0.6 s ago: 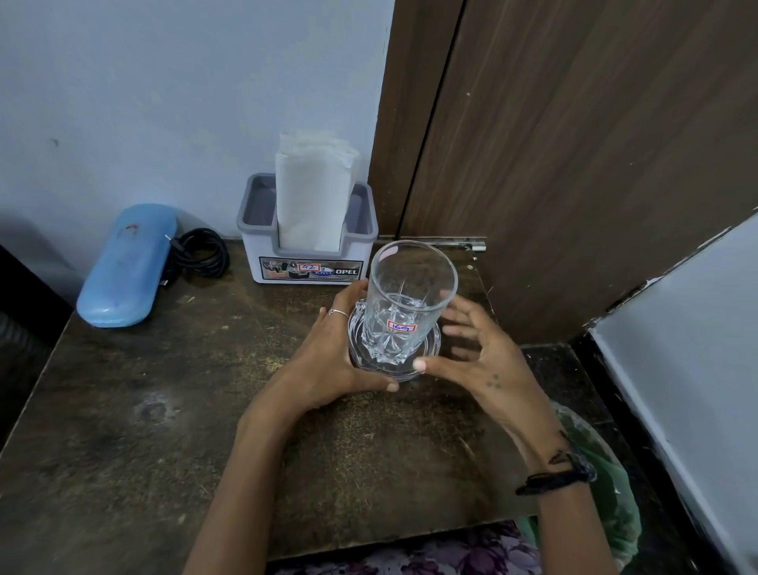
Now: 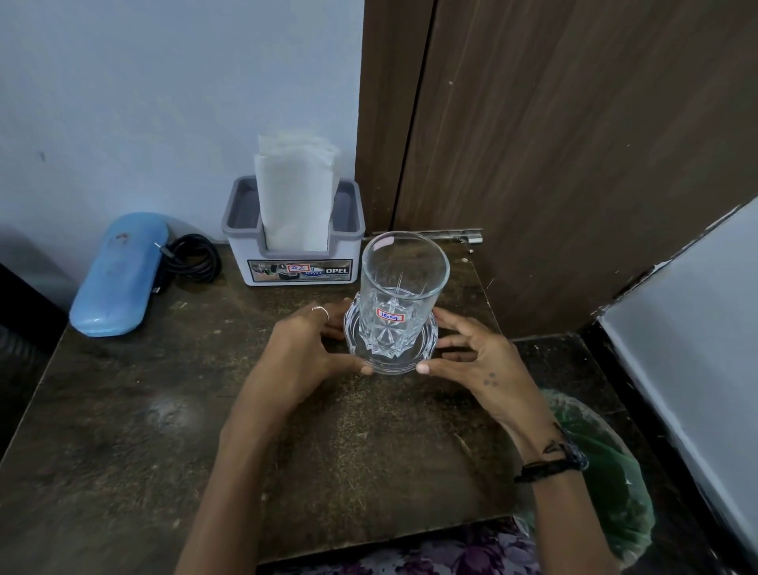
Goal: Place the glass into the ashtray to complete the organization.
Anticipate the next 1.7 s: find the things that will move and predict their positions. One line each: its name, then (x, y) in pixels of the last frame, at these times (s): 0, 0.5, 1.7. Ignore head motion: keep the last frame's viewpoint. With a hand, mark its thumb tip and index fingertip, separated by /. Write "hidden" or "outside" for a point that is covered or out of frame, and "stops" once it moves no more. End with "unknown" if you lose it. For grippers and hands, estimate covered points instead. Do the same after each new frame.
clear drinking glass: (397, 300) (422, 260) (413, 225)
round glass ashtray: (390, 339) (415, 298) (406, 264)
left hand: (367, 377)/(359, 300) (389, 318)/(387, 287) (378, 274)/(372, 257)
right hand: (412, 367)/(425, 301) (437, 323)/(450, 280) (429, 281)/(442, 263)

